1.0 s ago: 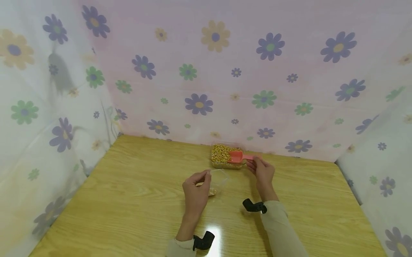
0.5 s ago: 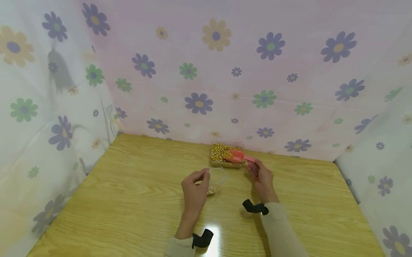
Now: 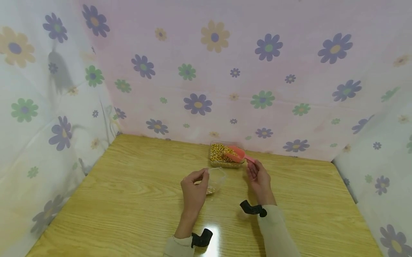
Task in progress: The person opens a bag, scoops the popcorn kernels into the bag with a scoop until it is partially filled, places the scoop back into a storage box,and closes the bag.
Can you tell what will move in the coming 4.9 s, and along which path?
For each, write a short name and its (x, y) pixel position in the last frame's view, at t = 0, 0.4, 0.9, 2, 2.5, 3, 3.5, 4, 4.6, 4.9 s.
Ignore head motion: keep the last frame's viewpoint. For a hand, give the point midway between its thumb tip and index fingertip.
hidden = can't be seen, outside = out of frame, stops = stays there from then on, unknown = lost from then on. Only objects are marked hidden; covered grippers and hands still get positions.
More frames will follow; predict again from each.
pink plastic scoop: (239, 155) (242, 155) (239, 159) (229, 178) stops
right hand: (250, 159) (254, 161) (252, 165) (247, 182) (247, 182) (245, 180) stops

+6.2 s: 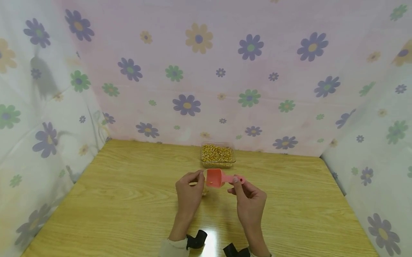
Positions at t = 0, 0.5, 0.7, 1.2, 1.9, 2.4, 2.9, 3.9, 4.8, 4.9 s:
pink plastic scoop: (220, 178) (220, 178) (221, 177) (229, 171) (241, 149) (232, 154) (228, 157) (226, 157) (222, 175) (222, 176)
right hand: (230, 176) (229, 177) (231, 177) (240, 172) (245, 148) (239, 150) (238, 156) (239, 161) (237, 176) (238, 178)

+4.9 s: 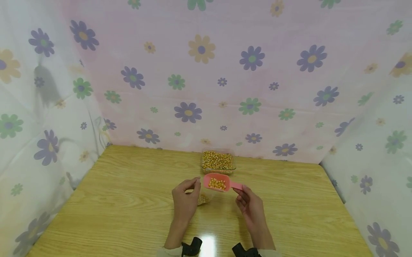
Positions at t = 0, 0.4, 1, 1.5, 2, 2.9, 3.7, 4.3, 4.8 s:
right hand: (238, 185) (238, 188) (236, 186) (235, 186) (236, 185) (234, 184) (226, 188) (229, 187) (239, 182)

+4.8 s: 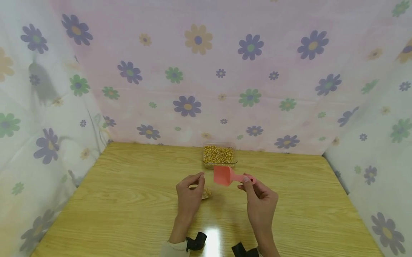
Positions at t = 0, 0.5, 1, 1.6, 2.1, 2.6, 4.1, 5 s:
pink plastic scoop: (229, 176) (239, 163) (239, 155) (229, 157) (229, 158) (227, 158) (226, 157) (225, 177)
right hand: (240, 176) (245, 164) (244, 155) (233, 156) (238, 157) (240, 159) (240, 164) (241, 180)

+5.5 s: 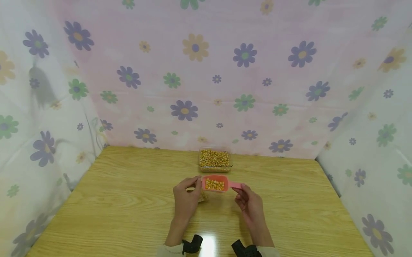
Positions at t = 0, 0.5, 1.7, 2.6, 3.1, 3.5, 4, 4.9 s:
pink plastic scoop: (221, 184) (223, 183) (221, 185) (229, 157) (229, 153) (227, 157) (225, 159) (224, 159)
right hand: (237, 183) (238, 181) (232, 183) (237, 155) (234, 151) (231, 153) (234, 156) (236, 161)

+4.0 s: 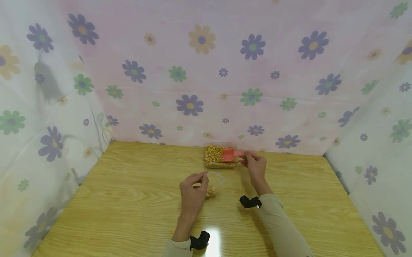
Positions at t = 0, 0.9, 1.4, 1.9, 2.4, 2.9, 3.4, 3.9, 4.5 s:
pink plastic scoop: (231, 155) (230, 155) (230, 155) (228, 159) (227, 168) (227, 181) stops
right hand: (240, 152) (242, 157) (242, 159) (243, 165) (244, 172) (244, 181) (244, 180) (242, 178) (235, 175)

